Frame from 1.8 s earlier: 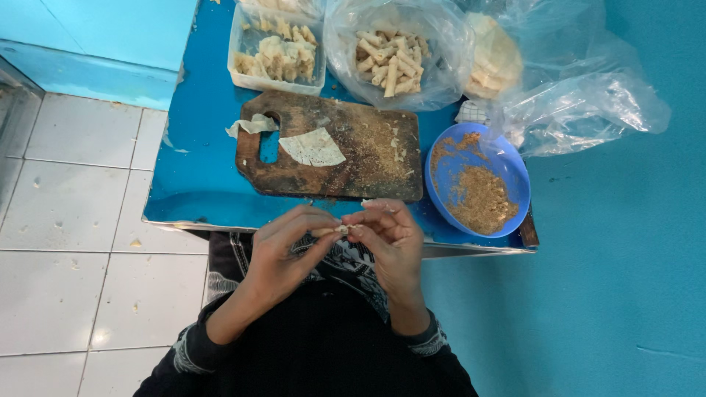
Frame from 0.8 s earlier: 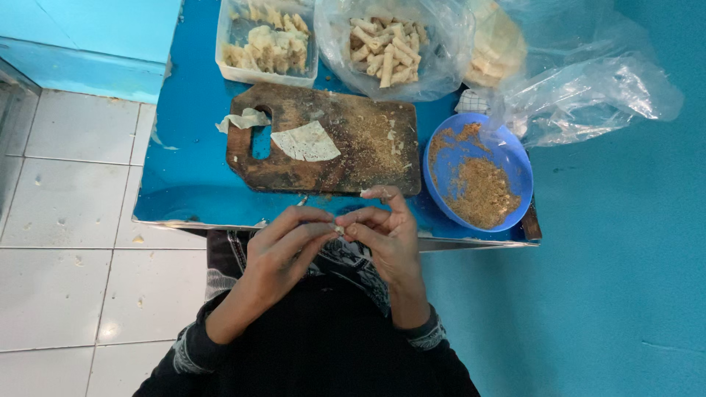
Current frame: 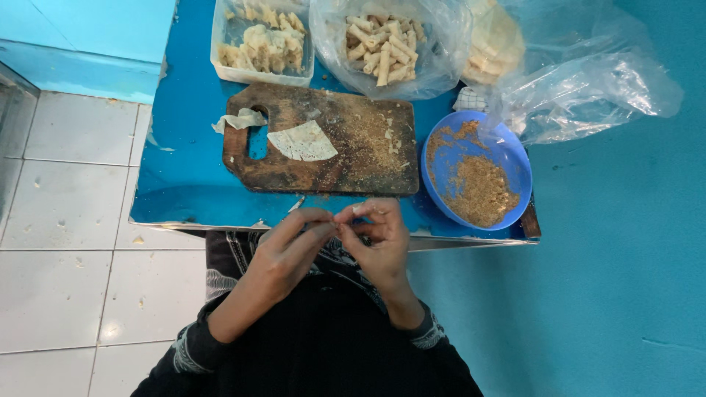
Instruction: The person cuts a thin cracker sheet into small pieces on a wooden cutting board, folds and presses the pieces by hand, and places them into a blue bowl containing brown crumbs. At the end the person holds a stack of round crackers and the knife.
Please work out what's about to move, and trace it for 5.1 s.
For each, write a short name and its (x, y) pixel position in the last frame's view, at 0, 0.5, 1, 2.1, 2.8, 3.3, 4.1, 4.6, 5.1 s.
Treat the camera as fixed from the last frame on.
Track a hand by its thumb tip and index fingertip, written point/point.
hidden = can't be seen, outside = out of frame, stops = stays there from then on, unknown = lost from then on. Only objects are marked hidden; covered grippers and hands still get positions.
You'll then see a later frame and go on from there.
left hand: (330, 237)/(332, 224) (331, 236)/(329, 222) (320, 219)/(314, 201) (264, 147)/(256, 138) (272, 153)/(262, 137) (285, 155)/(277, 153) (299, 153)/(302, 141) (308, 155)/(308, 141) (295, 162)/(298, 153)
right hand: (344, 225)/(363, 207) (349, 230)/(363, 205) (321, 225)/(326, 188) (365, 91)/(350, 42) (471, 185)/(477, 156) (366, 162)/(370, 147) (337, 169)/(343, 160) (335, 158)/(341, 145) (329, 155)/(326, 137)

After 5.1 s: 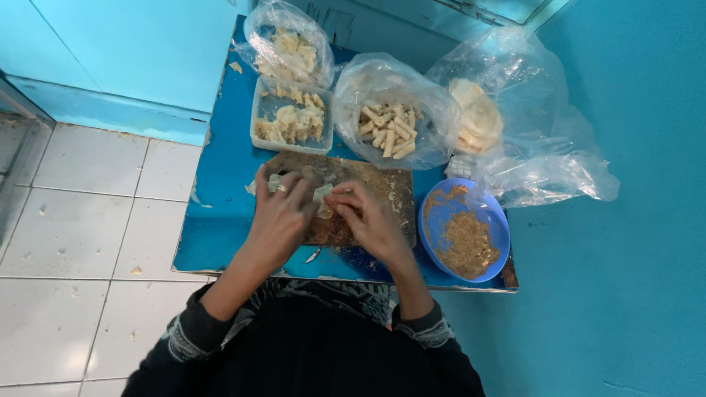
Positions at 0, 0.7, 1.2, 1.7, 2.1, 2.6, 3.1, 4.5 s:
left hand: (307, 212)/(310, 204) (312, 196)/(314, 190) (317, 201)/(316, 193) (318, 197)/(317, 193) (318, 198)/(317, 192) (319, 200)/(320, 194) (321, 201)/(318, 191) (278, 206)/(279, 196)
right hand: (337, 207)/(336, 191) (329, 198)/(332, 179) (328, 205)/(328, 195) (331, 207)/(335, 197) (332, 194)/(336, 190) (333, 203)/(339, 199) (334, 197)/(338, 198) (331, 180)/(337, 179)

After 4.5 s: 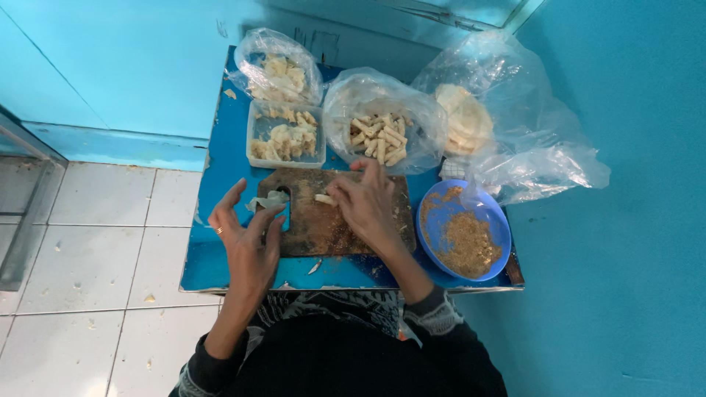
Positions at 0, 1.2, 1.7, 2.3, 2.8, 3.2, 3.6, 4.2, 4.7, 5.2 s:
thin pale wrapper piece: (327, 200) (324, 228) hidden hidden hidden hidden hidden hidden hidden hidden
stack of round thin crackers: (464, 119) (464, 119) (464, 119) (464, 119) (464, 119) (455, 116) (458, 115) (500, 85) (520, 115) (539, 227)
left hand: (279, 221)/(280, 211) (319, 237)/(318, 217) (245, 234)/(239, 219) (224, 139)/(222, 114) (245, 196)/(252, 171) (207, 242)/(209, 227) (222, 248)/(225, 237) (227, 252)/(228, 241) (216, 259)/(217, 246) (239, 265)/(243, 254)
right hand: (329, 192)/(335, 191) (333, 236)/(331, 223) (409, 243)/(407, 218) (482, 266)/(468, 243) (495, 175)/(493, 165) (464, 131)/(461, 123) (471, 120)/(471, 109) (534, 88)/(526, 73) (547, 120)/(534, 105) (564, 232)/(550, 215)

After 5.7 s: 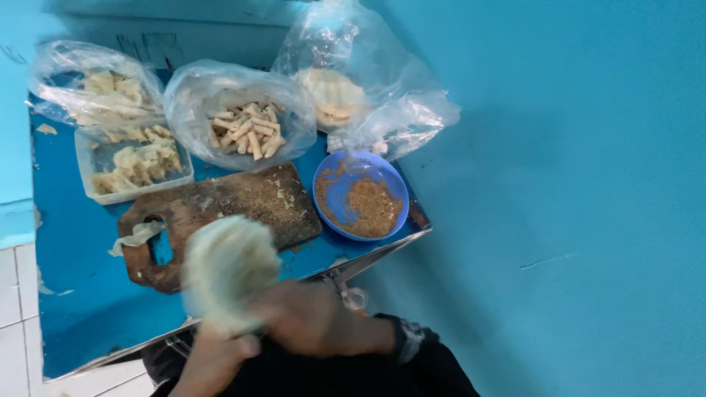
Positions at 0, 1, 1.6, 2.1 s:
stack of round thin crackers: (232, 273) (36, 351) (69, 290) (73, 290)
knife with brown handle: hidden (454, 218) (252, 238) (265, 228)
left hand: (258, 338)/(263, 272) outside/(1, 328) (72, 286)/(60, 260) (84, 282)/(39, 271)
right hand: (270, 324)/(257, 312) (480, 253)/(479, 231) (293, 270)/(286, 247) (302, 262)/(297, 239)

